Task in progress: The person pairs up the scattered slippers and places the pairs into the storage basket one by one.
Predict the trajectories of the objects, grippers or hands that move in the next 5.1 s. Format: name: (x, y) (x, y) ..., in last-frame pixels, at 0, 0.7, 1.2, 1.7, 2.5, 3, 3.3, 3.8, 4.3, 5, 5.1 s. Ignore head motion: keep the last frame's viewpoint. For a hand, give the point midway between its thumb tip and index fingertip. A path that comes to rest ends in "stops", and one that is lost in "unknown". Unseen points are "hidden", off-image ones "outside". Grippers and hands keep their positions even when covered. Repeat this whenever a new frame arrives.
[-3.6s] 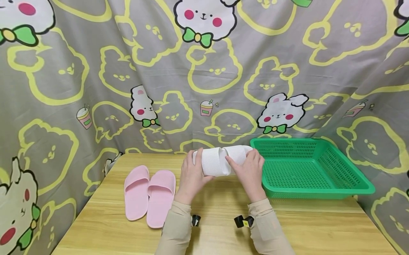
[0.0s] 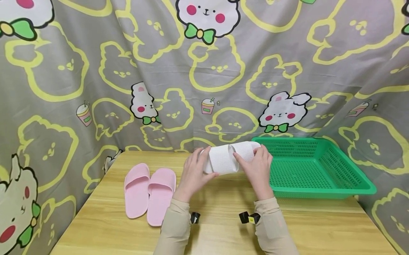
nested pair of white slippers: (232, 157) (237, 157) (243, 157) (257, 156) (276, 156) (283, 156) (288, 156) (296, 154) (305, 153) (313, 150) (314, 149)
left hand: (214, 161) (215, 160) (215, 159) (223, 163) (237, 170) (242, 171) (246, 171) (251, 170) (259, 169) (269, 171) (269, 171)
right hand: (246, 156) (253, 154) (260, 154) (275, 153) (295, 154) (303, 154) (307, 153) (316, 152) (326, 151) (335, 147) (335, 146)

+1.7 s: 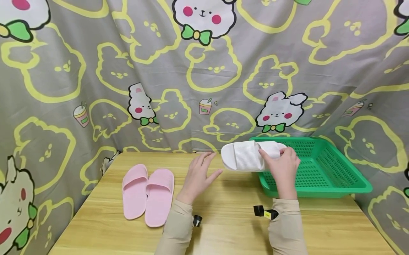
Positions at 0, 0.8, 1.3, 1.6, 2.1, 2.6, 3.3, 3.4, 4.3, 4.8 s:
nested pair of white slippers: (254, 156) (273, 156) (280, 156) (285, 155) (293, 153) (302, 152) (309, 149) (310, 149) (315, 142) (314, 140)
left hand: (220, 163) (234, 169) (240, 171) (243, 171) (248, 170) (256, 169) (266, 171) (267, 171) unknown
right hand: (272, 153) (292, 154) (300, 153) (303, 152) (312, 152) (323, 150) (331, 147) (330, 145) (336, 137) (338, 132)

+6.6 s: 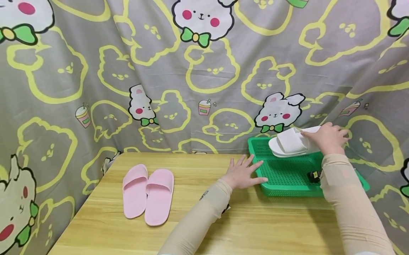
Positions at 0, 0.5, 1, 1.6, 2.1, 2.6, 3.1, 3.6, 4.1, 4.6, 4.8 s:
nested pair of white slippers: (304, 141) (302, 146) (298, 146) (293, 149) (290, 151) (286, 154) (285, 156) stops
right hand: (319, 130) (318, 134) (314, 136) (309, 139) (305, 141) (301, 144) (299, 147) (297, 149) stops

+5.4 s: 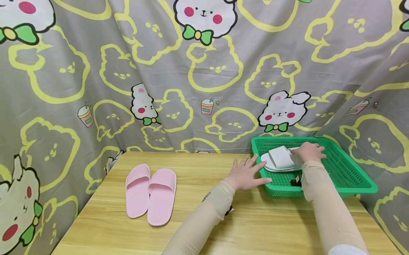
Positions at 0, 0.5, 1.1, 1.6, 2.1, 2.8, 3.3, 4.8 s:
right hand: (301, 151) (303, 153) (304, 155) (306, 150) (307, 148) (308, 140) (308, 137) (304, 125)

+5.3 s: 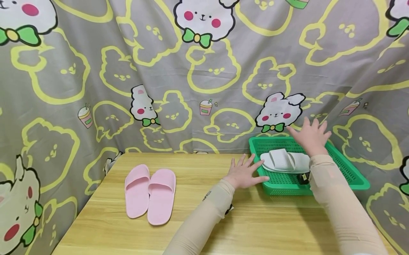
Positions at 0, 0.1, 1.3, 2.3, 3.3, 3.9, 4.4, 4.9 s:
right hand: (300, 121) (299, 121) (292, 131) (275, 147) (255, 158) (245, 163) (236, 167) (228, 169)

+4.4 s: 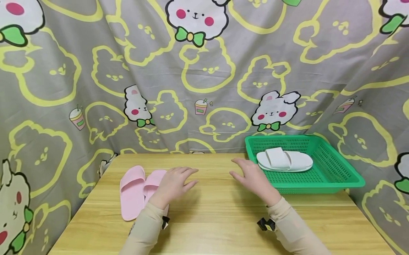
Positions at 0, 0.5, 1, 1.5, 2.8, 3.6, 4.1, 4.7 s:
left hand: (198, 177) (184, 170) (171, 165) (157, 162) (126, 161) (125, 163) (127, 167) (130, 171)
right hand: (232, 167) (224, 169) (216, 171) (207, 174) (183, 180) (175, 181) (165, 183) (160, 184)

